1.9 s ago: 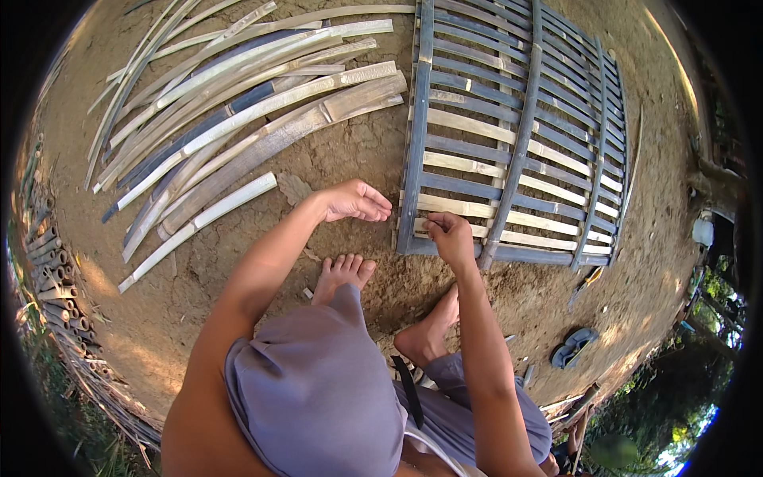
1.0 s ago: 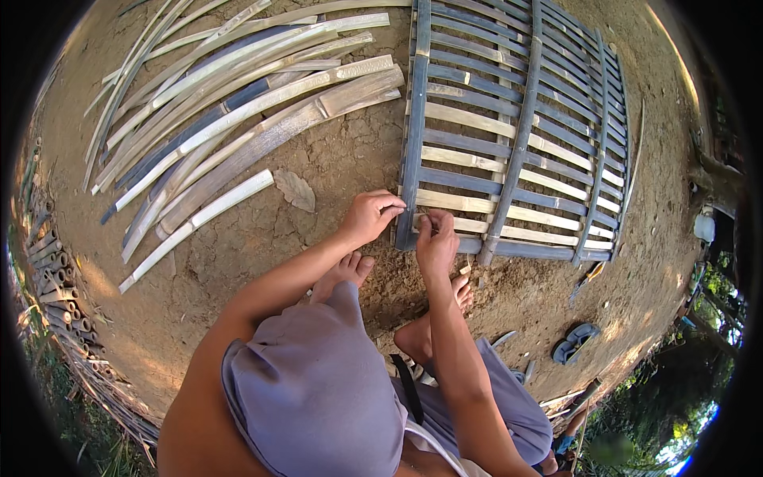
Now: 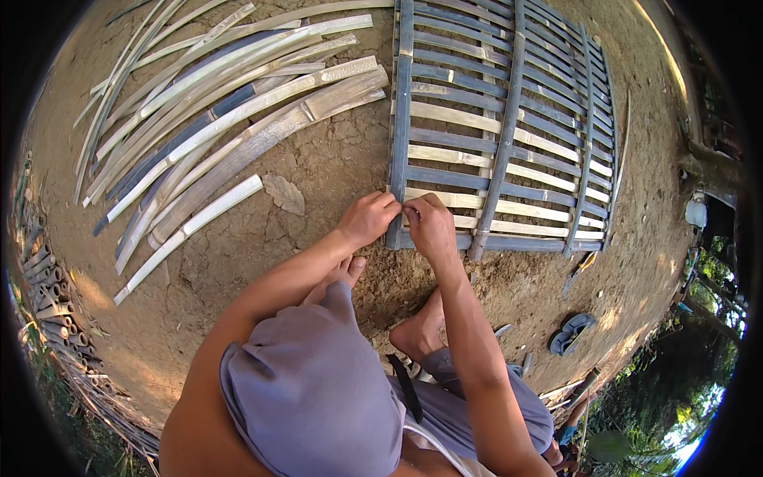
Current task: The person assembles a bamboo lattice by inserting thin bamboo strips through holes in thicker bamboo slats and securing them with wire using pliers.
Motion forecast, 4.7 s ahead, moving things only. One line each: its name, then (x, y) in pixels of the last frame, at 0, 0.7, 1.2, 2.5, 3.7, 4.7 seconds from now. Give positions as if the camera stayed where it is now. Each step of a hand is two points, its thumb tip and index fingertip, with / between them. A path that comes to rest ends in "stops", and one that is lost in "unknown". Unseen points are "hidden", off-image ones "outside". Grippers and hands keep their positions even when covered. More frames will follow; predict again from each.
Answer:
left hand: (389, 214)/(391, 212) (391, 213)/(386, 212) (413, 195)/(412, 192) (382, 213)/(379, 204) (389, 208)/(391, 192) (374, 174)/(380, 175)
right hand: (410, 209)/(409, 206) (406, 214)/(412, 219) (390, 220)/(387, 226) (411, 220)/(406, 213) (546, 359)/(555, 349) (404, 366)/(419, 360)

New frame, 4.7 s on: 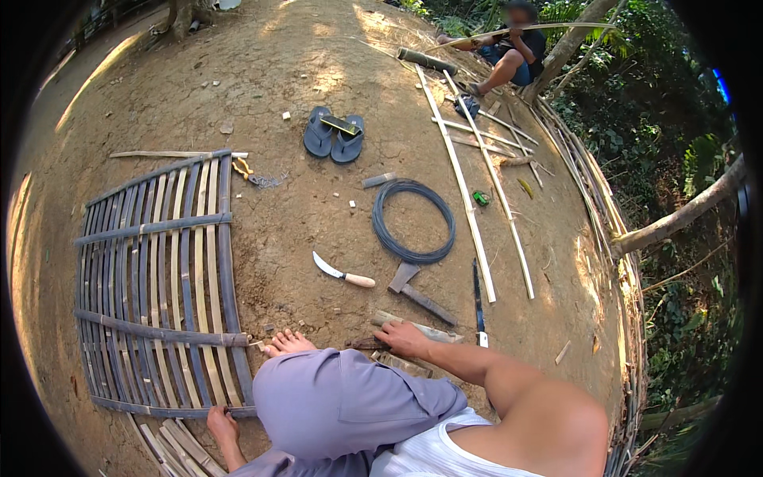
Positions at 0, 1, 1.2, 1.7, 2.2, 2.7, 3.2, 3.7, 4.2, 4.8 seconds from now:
dark metal pincers: (365, 345) (210, 318) (225, 383) (225, 382) (222, 386) (224, 386) (224, 391) stops
left hand: (227, 416)/(226, 411) (249, 411)/(222, 410) (249, 405)/(220, 406) unknown
right hand: (391, 348)/(381, 334) (214, 303)/(210, 300) (217, 367)/(210, 361) (224, 372)/(219, 363) (220, 374)/(214, 366) (220, 374)/(215, 367) (224, 381)/(215, 374) stops

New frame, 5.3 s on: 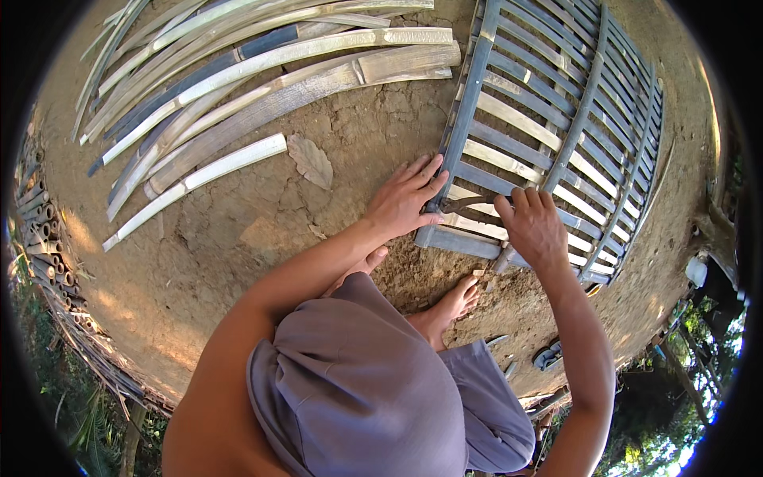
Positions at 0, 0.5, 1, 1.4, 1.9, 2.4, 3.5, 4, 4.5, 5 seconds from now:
dark metal pincers: (477, 207) (477, 198) (483, 203) (475, 243) (478, 218) (483, 223) (478, 199) (478, 219) stops
right hand: (510, 214)/(508, 204) (512, 187)/(504, 178) (516, 207)/(514, 199) (470, 264)/(472, 267) (505, 241)/(506, 210) (508, 260)/(502, 226) (519, 190)/(494, 175) (500, 244)/(505, 244) (515, 238)/(500, 211) (520, 236)/(500, 202)

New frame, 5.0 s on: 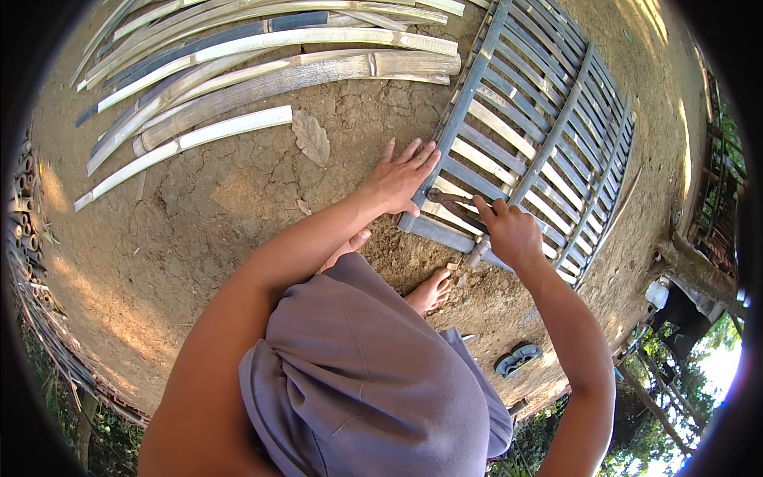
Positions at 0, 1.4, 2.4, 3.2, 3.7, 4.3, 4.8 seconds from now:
dark metal pincers: (460, 207) (455, 209) (464, 232) (426, 231) (470, 324) (393, 418) (371, 397)
right hand: (496, 230)/(480, 198) (478, 238)/(470, 204) (477, 230)/(449, 235) (396, 258)/(413, 238) (431, 342)/(434, 333) (384, 414)/(375, 414) (441, 346)/(447, 341)

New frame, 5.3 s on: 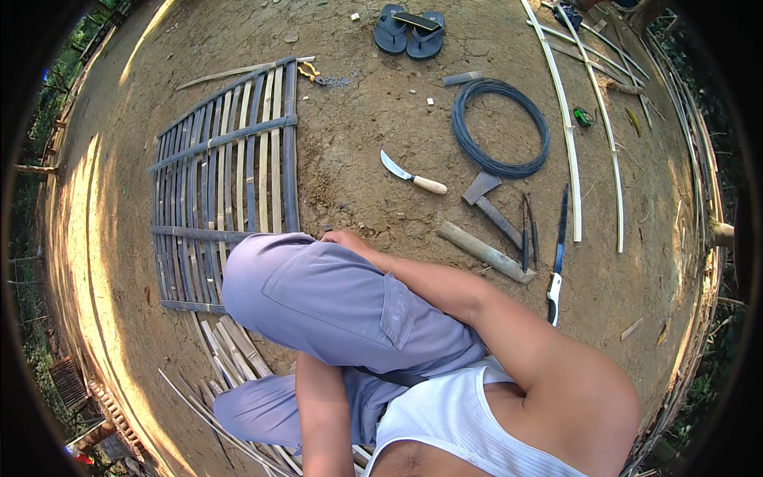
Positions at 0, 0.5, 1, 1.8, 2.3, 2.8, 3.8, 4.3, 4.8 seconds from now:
left hand: (301, 253)/(311, 246) (315, 253)/(324, 244) (329, 251)/(337, 240) (330, 248)/(340, 241) (330, 246)/(341, 235) (329, 245)/(340, 233) (328, 247)/(337, 241) (293, 260)/(306, 256) (300, 267)/(308, 268)
right hand: (323, 249)/(322, 249) (340, 210)/(341, 208) (357, 125)/(356, 122) (347, 181)/(349, 178) (350, 202)/(349, 200) (348, 200)/(350, 197) (399, 197)/(398, 195) (326, 250)/(328, 246) (332, 226)/(334, 218)

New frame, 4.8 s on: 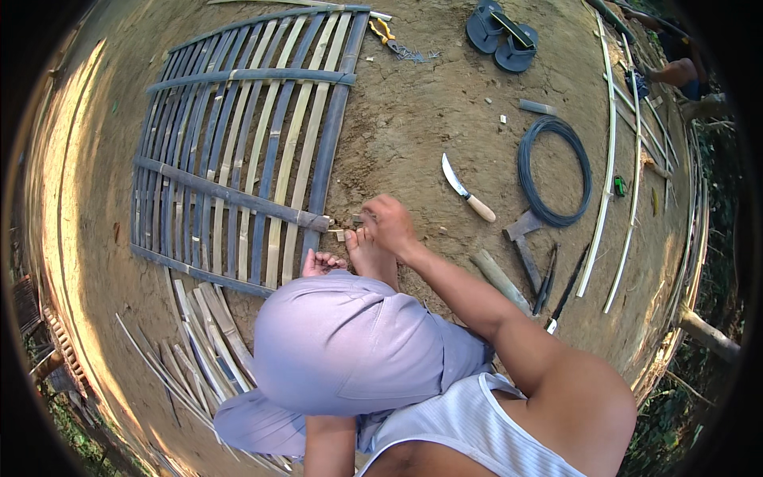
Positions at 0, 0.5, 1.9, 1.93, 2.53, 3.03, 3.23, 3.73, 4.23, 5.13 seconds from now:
left hand: (304, 251)/(315, 256) (308, 253)/(318, 261) (305, 243)/(312, 255) (304, 244)/(312, 257) (292, 265)/(301, 277) (291, 264)/(299, 276) (290, 266)/(299, 279) (293, 263)/(303, 274) (248, 265)/(255, 257) (238, 306)/(259, 318)
right hand: (360, 220)/(365, 212) (385, 204)/(392, 201) (398, 141)/(400, 140) (411, 128)/(412, 127) (413, 115)/(416, 114) (420, 114)/(423, 112) (421, 111)/(424, 110) (414, 112)/(417, 110) (362, 64)/(357, 54) (270, 343)/(278, 340)

